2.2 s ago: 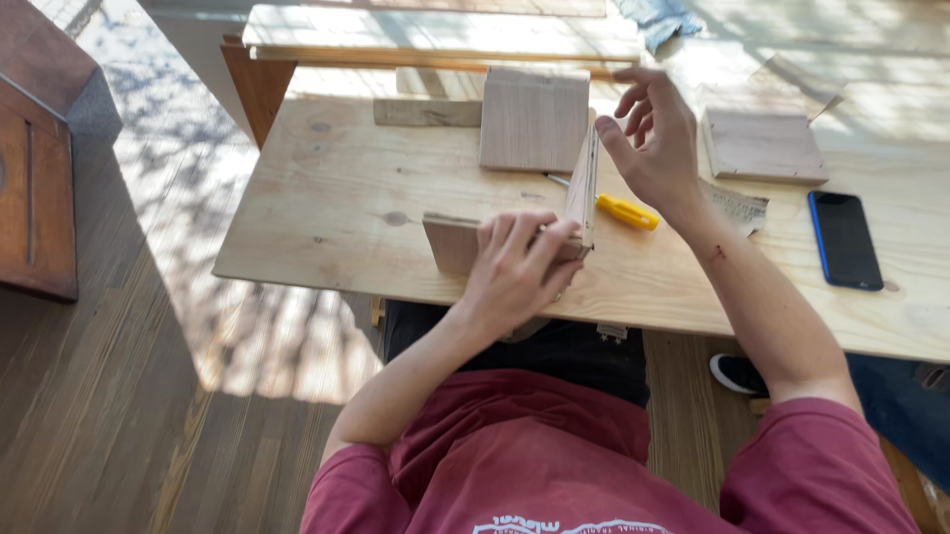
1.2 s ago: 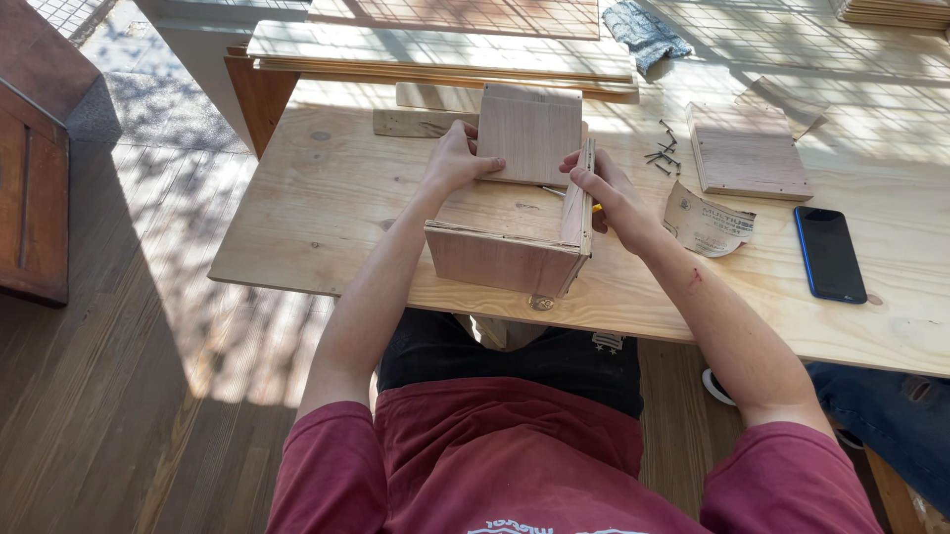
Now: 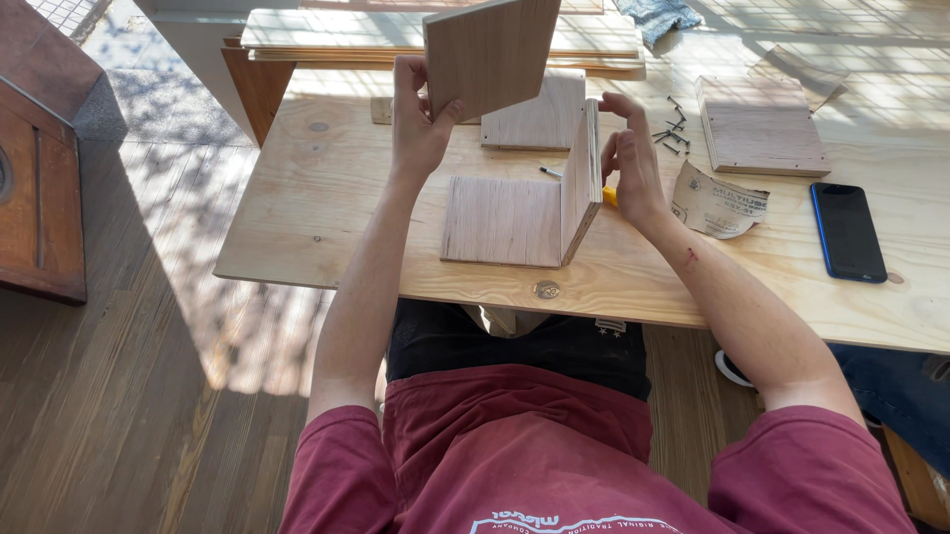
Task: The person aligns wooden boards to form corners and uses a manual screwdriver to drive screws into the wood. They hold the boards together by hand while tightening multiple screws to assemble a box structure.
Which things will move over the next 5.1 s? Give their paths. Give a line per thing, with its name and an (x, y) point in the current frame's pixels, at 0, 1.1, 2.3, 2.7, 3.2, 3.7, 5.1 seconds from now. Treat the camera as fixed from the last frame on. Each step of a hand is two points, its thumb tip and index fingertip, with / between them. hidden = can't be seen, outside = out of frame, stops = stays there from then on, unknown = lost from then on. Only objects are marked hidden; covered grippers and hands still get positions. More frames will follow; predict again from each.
L-shaped joined wooden boards: (552, 211) (556, 211) (560, 215) (505, 207) (501, 209) (501, 205) (541, 220)
plain plywood board: (490, 53) (491, 76) (493, 93) (516, 105) (526, 110) (519, 108) (420, 92)
left hand: (457, 104)/(433, 77) (452, 107)/(445, 79) (443, 95)/(440, 61) (479, 123)/(460, 80) (496, 144)/(469, 91) (486, 132)/(469, 95) (369, 103)/(359, 95)
right hand: (628, 131)/(604, 99) (608, 135)/(579, 141) (616, 135)/(590, 144) (555, 184)/(568, 169) (552, 184)/(564, 178) (665, 107)/(647, 109) (610, 154)/(581, 187)

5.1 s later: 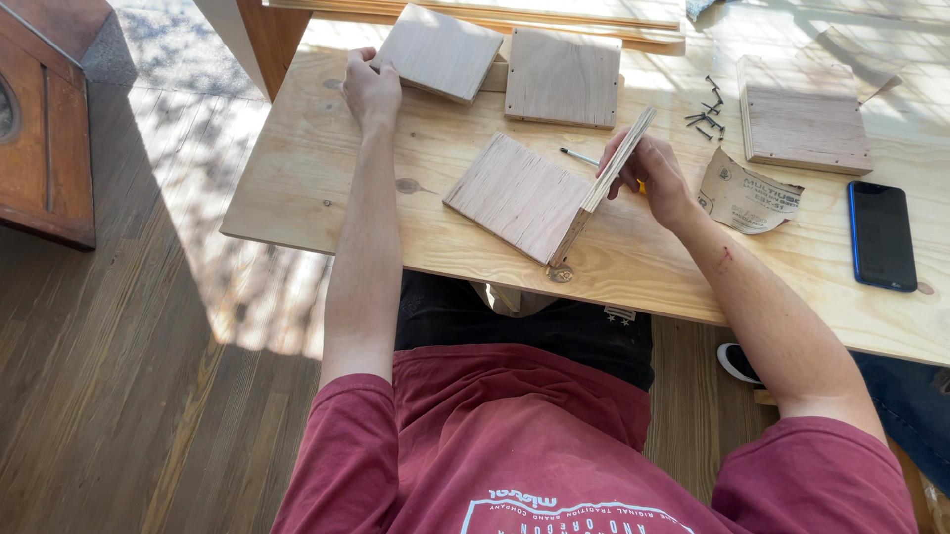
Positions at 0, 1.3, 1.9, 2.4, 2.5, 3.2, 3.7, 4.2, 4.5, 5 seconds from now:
L-shaped joined wooden boards: (557, 200) (554, 219) (566, 226) (551, 226) (554, 228) (546, 236) (563, 227) (556, 230) (549, 124) (549, 124)
plywood board with drilled holes: (563, 79) (419, 35) (477, 130) (492, 131) (500, 132) (510, 120) (599, 58) (523, 138) (522, 214) (522, 185)
left hand: (384, 61)/(375, 52) (365, 62)/(379, 56) (424, 176)/(436, 171) (439, 174)/(426, 142) (445, 175)/(432, 141) (445, 156)/(419, 93) (537, 110)/(522, 46) (480, 178)/(461, 138) (482, 238)/(459, 212) (491, 211)/(469, 185)
right hand: (638, 136)/(602, 169) (662, 212)/(622, 205) (578, 187)/(596, 131) (585, 178)/(621, 153) (584, 183)/(621, 144) (581, 195)/(618, 120) (621, 154)/(706, 78) (572, 179)/(593, 99) (691, 121)/(696, 120) (698, 137)/(702, 136)

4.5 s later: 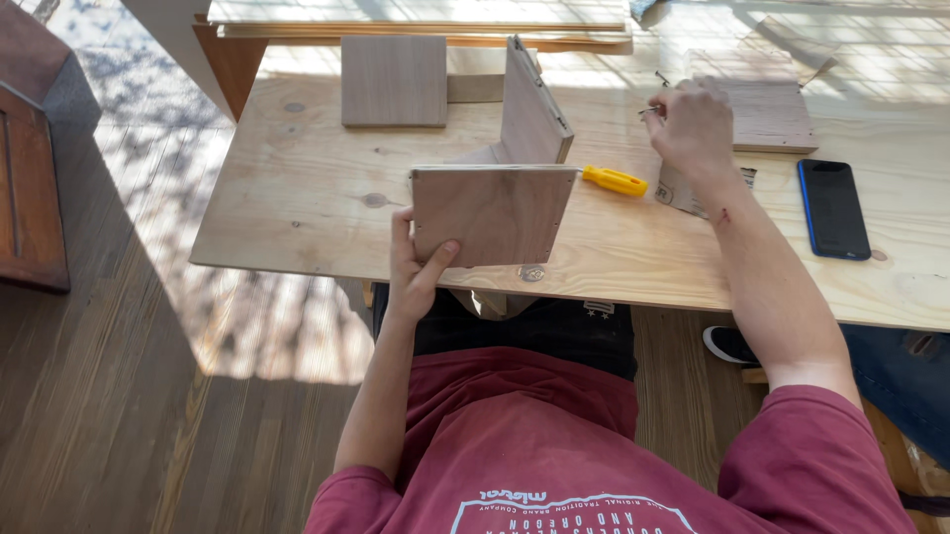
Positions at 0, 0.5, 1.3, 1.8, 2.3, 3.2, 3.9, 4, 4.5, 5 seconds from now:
plywood board with drilled holes: (490, 215) (488, 187) (484, 221) (488, 230) (491, 230) stops
dark screw: hidden hidden hidden (641, 126) (585, 147) (551, 193) stops
left hand: (452, 242)/(428, 219) (459, 215)/(436, 192) (461, 218)/(437, 186) (467, 222)/(442, 183) (469, 222)/(437, 154) (480, 224)/(444, 160) (481, 226)/(441, 164) (482, 227)/(443, 164) (480, 226)/(441, 169) (478, 226)/(444, 175)
right hand: (646, 113)/(652, 111) (657, 128)/(660, 127) (657, 126)/(652, 125) (647, 122)/(645, 121) (596, 151)/(592, 150) (550, 191)/(556, 191) (552, 193)/(555, 191) (550, 196)/(552, 193) (635, 115)/(632, 98) (642, 116)/(634, 123)

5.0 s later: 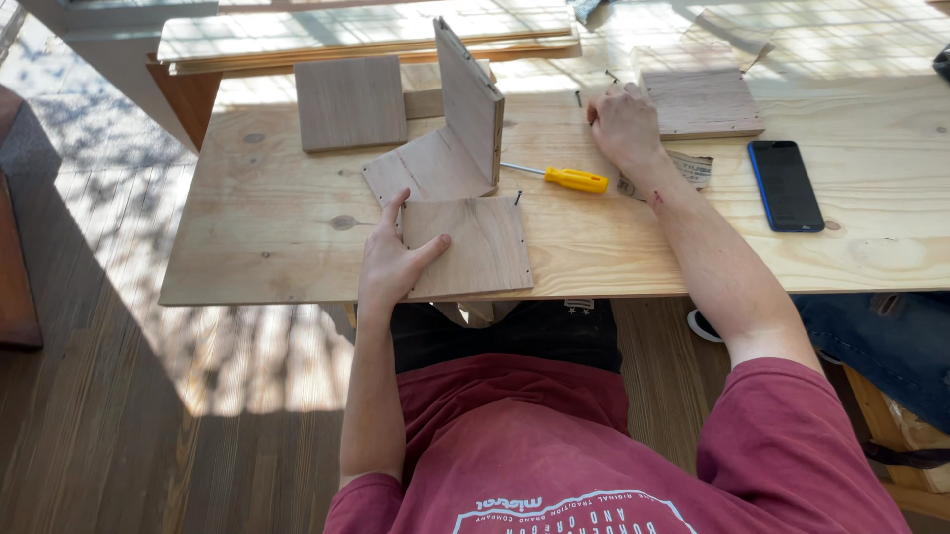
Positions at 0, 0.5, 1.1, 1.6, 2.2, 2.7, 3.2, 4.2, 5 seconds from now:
plywood board with drilled holes: (465, 245) (461, 247) (460, 249) (465, 245) (460, 246) (468, 246) (467, 249) (474, 252) (489, 259)
yellow-handled screwdriver: (567, 178) (567, 178) (567, 178) (567, 178) (567, 178) (567, 178) (567, 178) (592, 106) (571, 119)
dark screw: hidden (567, 143) (508, 272) (526, 280) stops
dark screw: hidden hidden hidden hidden (563, 119) (522, 236) (531, 245) stops
left hand: (446, 238)/(408, 192) (443, 240)/(406, 193) (443, 244)/(404, 194) (445, 237)/(408, 189) (445, 239)/(405, 188) (454, 240)/(412, 189) (449, 242)/(409, 192) (440, 222)/(424, 215) (488, 319)/(488, 243)
right hand: (597, 115)/(591, 123) (575, 143)/(574, 140) (527, 267)/(523, 262) (584, 118)/(574, 93) (564, 122)/(567, 113) (532, 233)/(527, 227) (543, 201)/(532, 190) (584, 94)/(598, 71) (574, 114)/(592, 64)

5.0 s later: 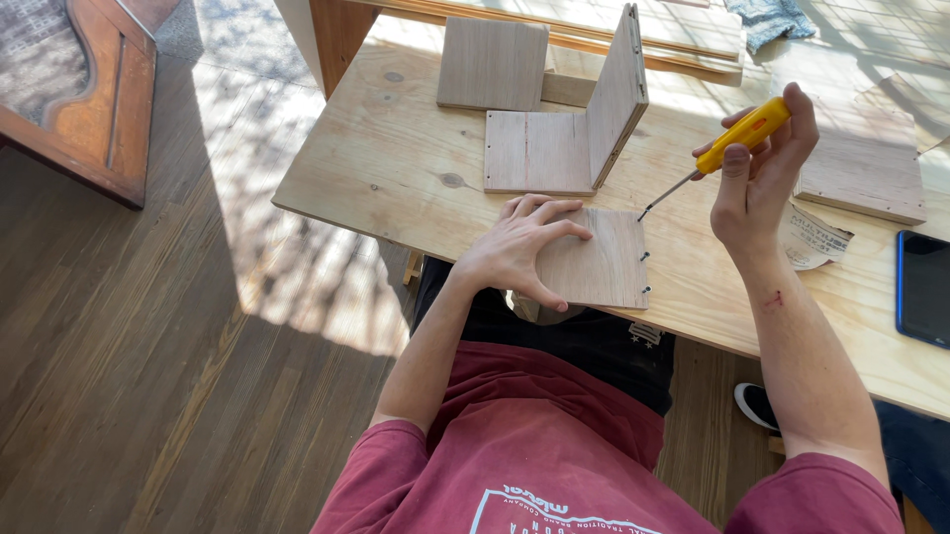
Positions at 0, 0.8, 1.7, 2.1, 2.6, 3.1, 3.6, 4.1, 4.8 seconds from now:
yellow-handled screwdriver: (733, 142) (736, 152) (716, 156) (722, 152) (732, 150) (732, 150) (719, 152) (712, 162) (712, 155)
right hand: (741, 138)/(785, 92) (739, 153)/(793, 107) (717, 154)/(747, 109) (718, 152)/(758, 109) (733, 144)/(780, 112) (730, 147)/(776, 110) (710, 150)/(755, 114) (698, 164)/(750, 131) (708, 152)/(749, 126)

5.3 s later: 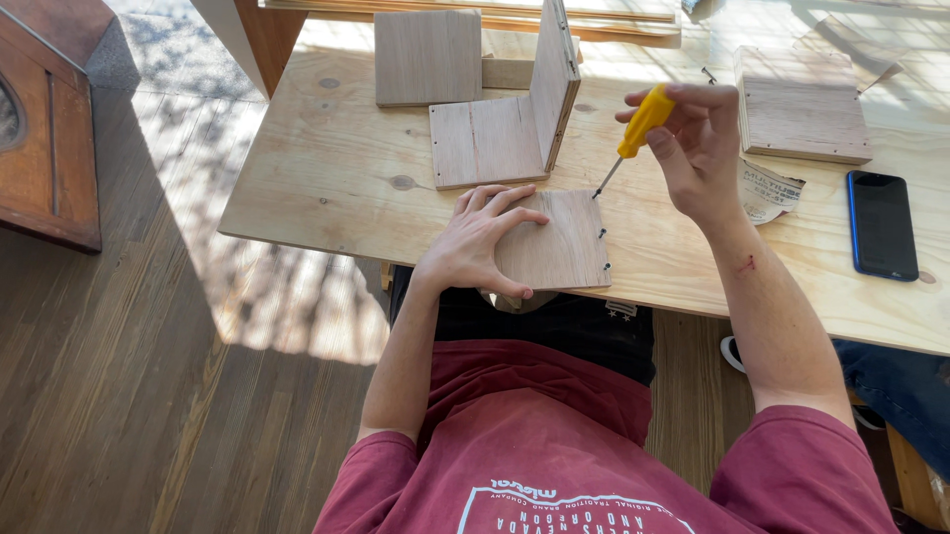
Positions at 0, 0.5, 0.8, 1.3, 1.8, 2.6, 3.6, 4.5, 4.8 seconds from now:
plywood board with drilled holes: (546, 239) (547, 239) (547, 240) (546, 239) (548, 241) (550, 240) (521, 234) (533, 228) (533, 227)
yellow-handled screwdriver: (641, 126) (653, 133) (653, 132) (664, 135) (637, 132) (652, 119) (684, 122) (650, 157) (623, 168)
dark screw: (597, 193) (597, 193) (596, 193) (595, 194) (597, 195) (598, 194) (573, 179) stops
dark screw: (601, 233) (601, 233) (601, 233) (601, 233) (601, 233) (601, 233) (601, 233) (585, 212) (585, 215)
left hand: (530, 298)/(546, 225) (528, 300)/(546, 225) (529, 300)/(548, 228) (531, 301)/(550, 228) (532, 302)/(551, 229) (527, 306)/(553, 227) (507, 298)/(523, 228) (526, 290)/(533, 221) (525, 290)/(532, 222)
right hand: (650, 126)/(669, 97) (662, 127)/(691, 104) (671, 123)/(692, 102) (649, 135)/(700, 99) (638, 133)/(661, 101) (646, 118)/(680, 82) (692, 113)/(733, 82) (624, 173)/(689, 124) (602, 190)/(649, 141)

